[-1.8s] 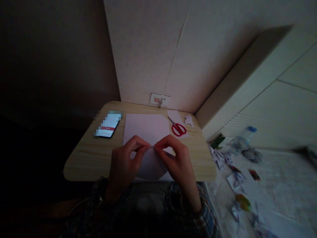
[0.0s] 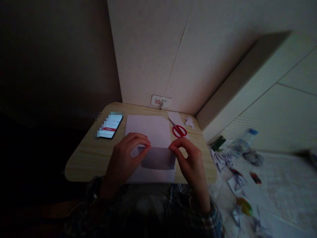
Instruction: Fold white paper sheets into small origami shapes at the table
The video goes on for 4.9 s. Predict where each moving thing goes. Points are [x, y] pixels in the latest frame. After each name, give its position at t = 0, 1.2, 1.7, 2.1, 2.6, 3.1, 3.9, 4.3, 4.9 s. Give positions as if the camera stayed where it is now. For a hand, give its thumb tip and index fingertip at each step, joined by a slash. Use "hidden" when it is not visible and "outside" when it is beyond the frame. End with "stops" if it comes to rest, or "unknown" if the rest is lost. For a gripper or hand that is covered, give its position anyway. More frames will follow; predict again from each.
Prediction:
creased white paper square: [156, 158] [164, 136] [164, 138] [163, 136] [161, 145] [163, 147] [161, 138] [164, 140] [168, 136]
left hand: [148, 145]/[151, 148] [156, 148]/[155, 142] [159, 147]/[154, 141] [156, 149]/[155, 144] [149, 144]/[149, 147] [152, 146]/[152, 145] [147, 141]/[154, 137] [149, 145]/[157, 142] [149, 140]/[151, 141]
right hand: [171, 145]/[171, 150] [188, 138]/[188, 142] [171, 141]/[172, 136] [168, 145]/[171, 138] [167, 146]/[173, 136] [171, 144]/[176, 146] [176, 150]/[169, 150] [182, 140]/[180, 130] [180, 139]/[184, 133]

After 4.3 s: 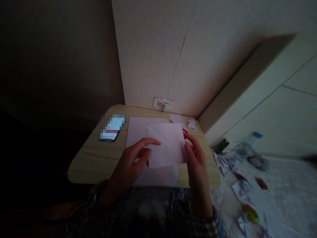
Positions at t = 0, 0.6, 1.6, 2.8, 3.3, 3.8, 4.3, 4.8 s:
creased white paper square: [166, 144] [171, 140] [165, 144] [164, 155] [165, 156] [160, 153] [152, 144] [153, 144]
left hand: [152, 149]/[159, 145] [152, 144]/[154, 145] [153, 144]/[151, 150] [148, 146]/[144, 157] [150, 149]/[148, 159] [146, 146]/[144, 155] [136, 140]/[134, 150] [139, 141]/[136, 151]
right hand: [184, 144]/[183, 134] [183, 143]/[186, 136] [169, 148]/[172, 141] [174, 147]/[177, 148] [183, 145]/[187, 155] [174, 146]/[176, 160] [163, 149]/[165, 163] [164, 151]/[164, 163]

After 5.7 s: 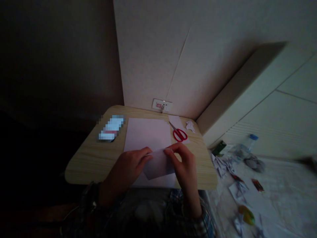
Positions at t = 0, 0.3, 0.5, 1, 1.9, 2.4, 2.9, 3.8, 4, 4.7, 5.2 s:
creased white paper square: [159, 164] [159, 158] [157, 160] [154, 165] [154, 170] [159, 162] [154, 162] [154, 168] [155, 170] [167, 163] [164, 160]
left hand: [150, 156]/[151, 159] [149, 151]/[148, 145] [148, 152]/[147, 153] [148, 153]/[147, 154] [152, 154]/[152, 157] [149, 151]/[145, 149] [143, 147]/[140, 147] [153, 154]/[153, 156] [154, 156]/[155, 159] [147, 153]/[148, 157] [152, 153]/[148, 152]
right hand: [166, 149]/[167, 154] [176, 146]/[177, 149] [171, 149]/[173, 146] [168, 151]/[169, 155] [158, 153]/[160, 157] [174, 148]/[176, 153] [172, 150]/[175, 154] [158, 155]/[159, 156] [158, 153]/[160, 156] [180, 150]/[183, 153] [184, 145]/[184, 150]

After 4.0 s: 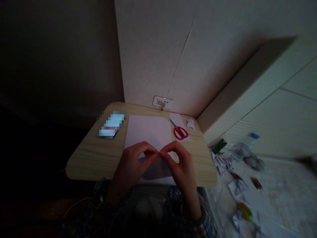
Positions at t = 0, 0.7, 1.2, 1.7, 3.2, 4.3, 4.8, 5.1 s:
creased white paper square: [158, 167] [170, 161] [166, 157] [156, 161] [148, 161] stops
left hand: [156, 153]/[157, 157] [149, 151]/[150, 155] [154, 150]/[150, 149] [147, 145]/[142, 142] [143, 158]/[146, 153] [137, 165]/[142, 164] [141, 170]/[142, 170] [139, 168]/[140, 170]
right hand: [161, 150]/[162, 154] [183, 148]/[185, 151] [187, 143]/[187, 148] [179, 150]/[178, 141] [153, 169]/[149, 169] [161, 169]/[160, 171] [160, 163]/[160, 167] [159, 160]/[159, 164]

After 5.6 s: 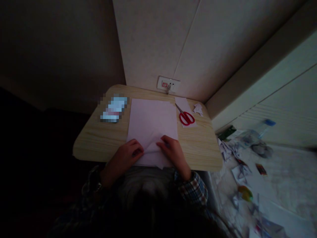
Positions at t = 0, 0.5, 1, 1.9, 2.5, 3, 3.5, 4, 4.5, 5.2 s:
right hand: [157, 142]/[159, 146] [163, 146]/[164, 148] [163, 145]/[165, 148] [161, 141]/[162, 143] [160, 137]/[160, 140] stops

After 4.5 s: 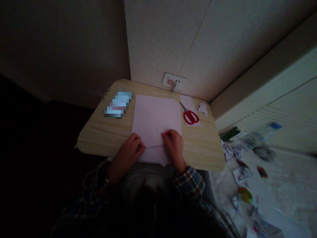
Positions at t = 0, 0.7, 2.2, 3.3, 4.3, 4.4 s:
left hand: [145, 146]/[144, 149] [146, 147]/[143, 149] [143, 147]/[149, 143] [153, 141]/[159, 137] stops
right hand: [164, 133]/[163, 136] [163, 134]/[163, 136] [164, 133]/[164, 136] [167, 141]/[165, 136] [176, 162]/[166, 145] [176, 162]/[167, 145]

